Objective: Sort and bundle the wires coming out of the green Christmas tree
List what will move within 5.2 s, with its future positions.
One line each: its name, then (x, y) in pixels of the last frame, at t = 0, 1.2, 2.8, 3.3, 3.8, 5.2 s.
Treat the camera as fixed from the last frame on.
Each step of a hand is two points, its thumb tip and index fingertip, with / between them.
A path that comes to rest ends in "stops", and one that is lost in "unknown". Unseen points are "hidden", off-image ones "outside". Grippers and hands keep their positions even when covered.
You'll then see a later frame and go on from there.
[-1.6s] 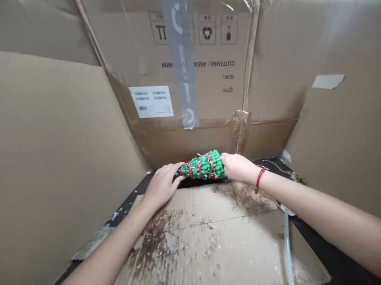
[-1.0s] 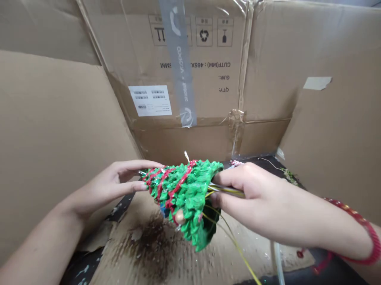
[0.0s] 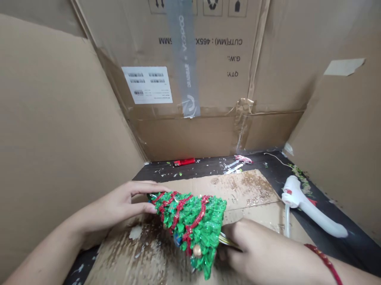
green Christmas tree with star: (192, 225) (202, 209) (183, 206) (190, 207) (195, 207) (188, 198)
bundle of yellow, white and green wires: (229, 243) (233, 214) (235, 230) (239, 231) (239, 244) (228, 231)
left hand: (159, 208)/(171, 189) (167, 192)/(169, 183) unknown
right hand: (224, 258)/(229, 272) (232, 212)/(238, 239) (234, 237)/(239, 255) (236, 235)/(243, 254) (237, 252)/(246, 266) (243, 240)/(242, 250)

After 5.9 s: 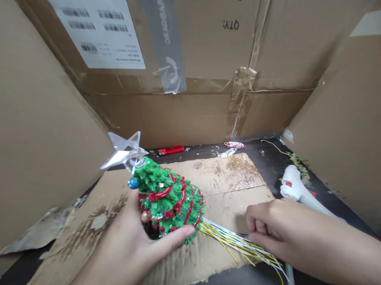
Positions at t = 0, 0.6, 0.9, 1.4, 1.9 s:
right hand: (257, 235)/(266, 245) (263, 223)/(251, 224) (253, 210)/(256, 217) (247, 206)/(249, 215) (235, 219)/(233, 231)

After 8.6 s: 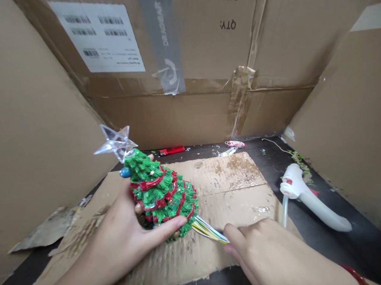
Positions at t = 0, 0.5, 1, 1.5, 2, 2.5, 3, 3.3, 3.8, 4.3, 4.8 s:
bundle of yellow, white and green wires: (214, 232) (215, 232) (215, 232) (216, 232) (217, 231) (217, 232) (221, 229) (222, 226) (223, 213) (224, 211) (228, 217)
left hand: (176, 209)/(163, 179) (164, 209)/(152, 173) (148, 201)/(139, 169) (148, 207)/(141, 206) (142, 210)/(142, 207) (144, 212)/(144, 206) unknown
right hand: (236, 243)/(239, 257) (234, 241)/(242, 254) (236, 242)/(240, 254) (234, 245)/(237, 253) (236, 241)/(238, 250) (236, 243)/(238, 251) (238, 240)/(243, 250) (240, 232)/(250, 247) (242, 206)/(239, 219) (246, 197)/(242, 204) (246, 196)/(241, 202)

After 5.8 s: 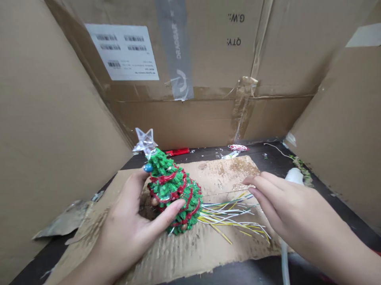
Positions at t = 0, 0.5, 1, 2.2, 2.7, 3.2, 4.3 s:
right hand: (256, 192)/(250, 192) (261, 189)/(246, 184) (255, 197)/(241, 193) (255, 213)/(245, 216) (249, 201)/(243, 206) (246, 200)/(247, 207) (241, 211)/(241, 217)

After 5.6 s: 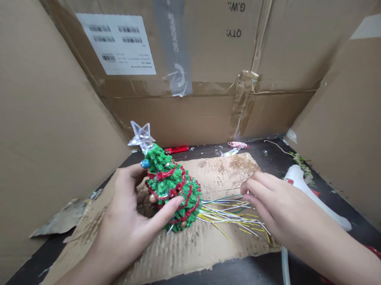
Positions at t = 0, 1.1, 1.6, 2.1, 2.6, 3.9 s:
left hand: (174, 194)/(157, 169) (174, 193)/(157, 166) (171, 194)/(155, 168) (171, 195)/(155, 168) (172, 196)/(156, 166) (164, 191)/(154, 165)
right hand: (251, 196)/(250, 204) (248, 190)/(253, 200) (244, 198)/(257, 203) (246, 206)/(247, 214) (241, 207)/(241, 211) (244, 189)/(239, 194)

